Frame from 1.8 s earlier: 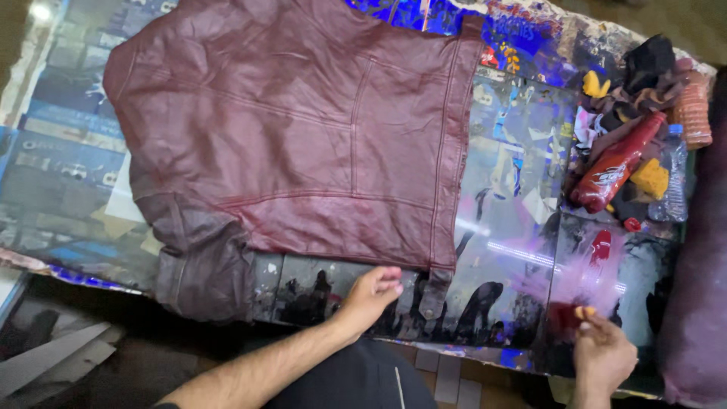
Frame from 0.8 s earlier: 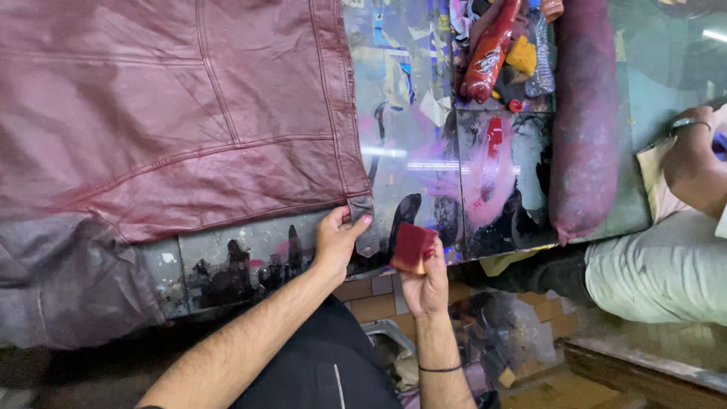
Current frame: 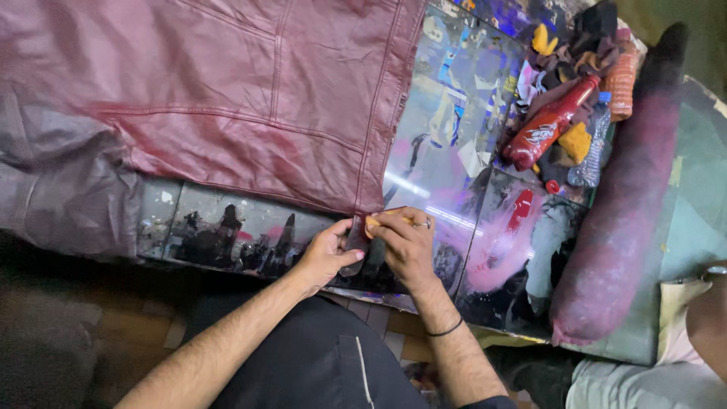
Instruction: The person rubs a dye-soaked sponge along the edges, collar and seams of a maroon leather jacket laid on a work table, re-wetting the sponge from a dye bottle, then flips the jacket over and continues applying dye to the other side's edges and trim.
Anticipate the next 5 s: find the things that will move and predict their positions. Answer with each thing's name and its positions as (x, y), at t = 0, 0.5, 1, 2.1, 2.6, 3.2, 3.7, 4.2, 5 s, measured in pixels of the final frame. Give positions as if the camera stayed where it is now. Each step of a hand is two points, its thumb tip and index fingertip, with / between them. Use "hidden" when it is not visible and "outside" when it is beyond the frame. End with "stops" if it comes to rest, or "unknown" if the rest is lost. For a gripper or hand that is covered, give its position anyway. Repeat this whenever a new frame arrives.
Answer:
dye-soaked yellow sponge: (371, 225) (367, 232) (366, 244) (365, 222) (374, 202) (387, 224) (352, 229) (353, 263) (370, 237)
left hand: (363, 255)/(367, 225) (364, 257)/(368, 221) (358, 260)/(365, 222) (357, 259)/(358, 216) (356, 261)/(358, 214) (344, 270)/(341, 226) (341, 278)/(328, 224) (334, 280)/(325, 229) (333, 279)/(324, 234)
right hand: (378, 238)/(367, 228) (387, 251)/(365, 236) (386, 251)/(371, 244) (363, 234)/(364, 223) (368, 213)/(374, 202) (389, 242)/(389, 229) (369, 244)/(351, 233) (366, 271)/(354, 263) (371, 255)/(372, 238)

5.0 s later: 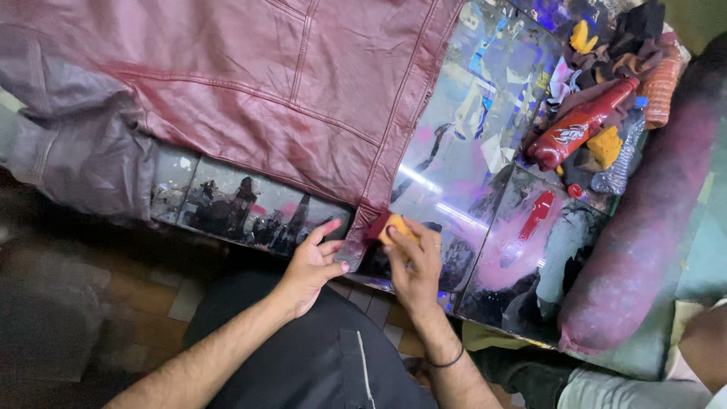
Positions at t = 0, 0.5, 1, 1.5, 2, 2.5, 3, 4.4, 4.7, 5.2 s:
dye-soaked yellow sponge: (390, 228) (366, 242) (347, 242) (342, 241) (355, 241) (346, 243) (367, 247) (354, 270) (347, 292) (353, 304)
left hand: (347, 267)/(341, 221) (343, 274)/(331, 226) (336, 267)/(312, 215) (335, 265)/(309, 215) (333, 266)/(314, 220) (331, 263)/(310, 215) (332, 262)/(313, 220) (330, 269)/(324, 233) (329, 274)/(325, 235) (325, 276)/(329, 239)
right hand: (388, 246)/(392, 229) (369, 256)/(363, 243) (349, 259)/(347, 245) (348, 258)/(341, 241) (371, 253)/(361, 243) (364, 275)/(349, 258) (374, 262)/(368, 257) (352, 283)/(353, 271) (346, 308)/(344, 297) (345, 315)/(352, 309)

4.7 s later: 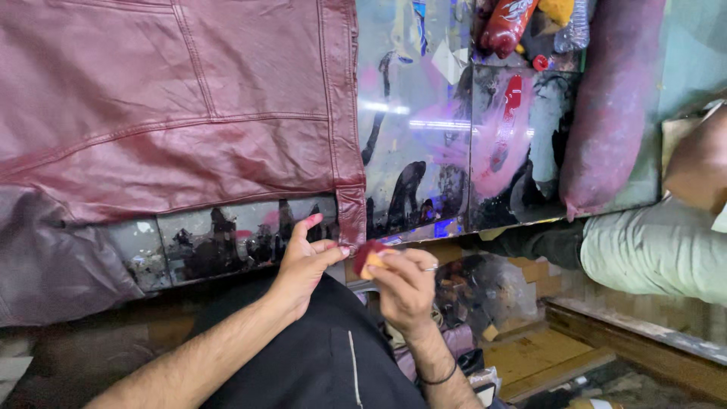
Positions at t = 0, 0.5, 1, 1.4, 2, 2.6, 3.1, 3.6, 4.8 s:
dye-soaked yellow sponge: (370, 260) (380, 267) (383, 281) (371, 261) (376, 261) (379, 257) (366, 262) (367, 248) (370, 244)
left hand: (346, 250)/(323, 213) (342, 252)/(329, 214) (355, 251)/(343, 222) (362, 247)/(346, 229) (365, 245)/(350, 226) (361, 242)/(350, 218) (359, 242)/(351, 221) (328, 221)/(345, 224) (329, 222)/(351, 226)
right hand: (376, 273)/(371, 267) (378, 279)/(382, 273) (376, 289)/(390, 281) (362, 268)/(364, 263) (365, 264)/(373, 258) (366, 263)/(376, 255) (358, 275)/(366, 265) (362, 265)/(356, 250) (371, 253)/(373, 240)

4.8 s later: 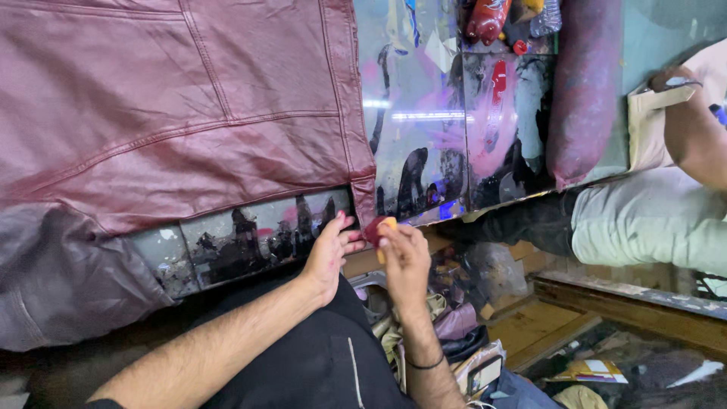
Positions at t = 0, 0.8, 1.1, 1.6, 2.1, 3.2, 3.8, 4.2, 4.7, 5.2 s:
dye-soaked yellow sponge: (381, 232) (363, 187) (381, 175) (360, 187) (362, 209) (374, 188) (382, 201) (363, 216) (372, 199) (423, 164)
left hand: (339, 215)/(358, 218) (317, 230)/(331, 221) (298, 235)/(309, 223) (260, 238)/(257, 213) (242, 236)/(240, 211) (243, 237)/(242, 215) (245, 237)/(246, 214) (248, 238)/(250, 216) (251, 232)/(251, 216) (249, 231)/(244, 214)
right hand: (382, 241)/(383, 228) (362, 200)/(364, 191) (375, 194)/(382, 179) (361, 206)/(358, 194) (365, 225)/(362, 213) (366, 197)/(369, 191) (374, 215)/(380, 207) (363, 231)/(365, 221) (372, 212)/(376, 203) (421, 173)/(432, 162)

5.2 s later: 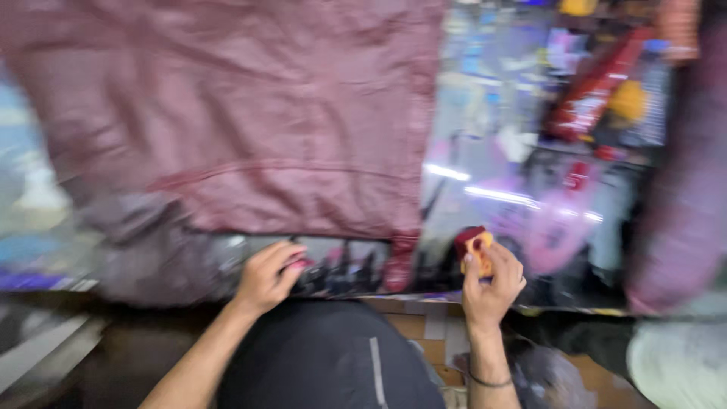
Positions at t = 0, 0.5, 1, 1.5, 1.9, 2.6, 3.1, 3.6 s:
dye-soaked yellow sponge: (475, 248) (558, 251) stops
stained pale blue cloth: (566, 51) (566, 51) (566, 51) (570, 36) (525, 99) (402, 221) (473, 197) (422, 227)
left hand: (298, 264)/(299, 248) (292, 265)/(295, 249) (295, 264)/(297, 244) (302, 269)/(299, 248) (351, 256)/(354, 238) (374, 201)/(412, 193) (405, 214)/(410, 203) (397, 221)/(419, 210)
right hand: (470, 257)/(483, 249) (567, 237)/(612, 236) (580, 40)/(580, 16) (608, 12)/outside (585, 98)/(597, 62) (499, 224)/(507, 200) (470, 238)/(508, 205) (489, 234)/(442, 218)

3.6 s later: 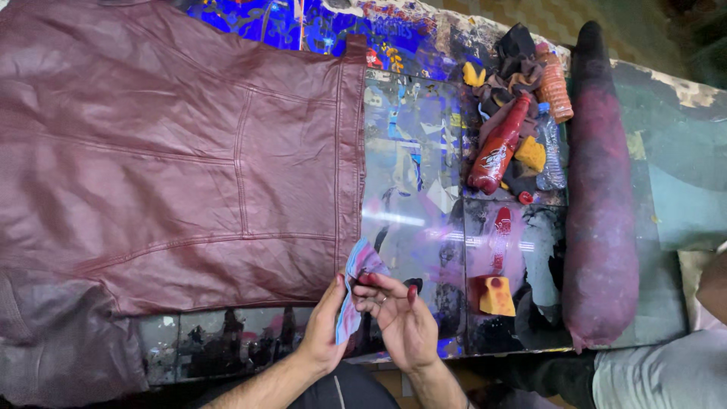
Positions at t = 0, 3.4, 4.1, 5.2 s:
stained pale blue cloth: (358, 286) (341, 267) (382, 264) (458, 138)
left hand: (334, 283)/(356, 269) (338, 284)/(345, 276) (371, 296)/(361, 261) (81, 345)/(39, 343)
right hand: (416, 289)/(373, 276) (356, 303)/(362, 292) (393, 288)/(388, 283) (458, 144)/(467, 147)

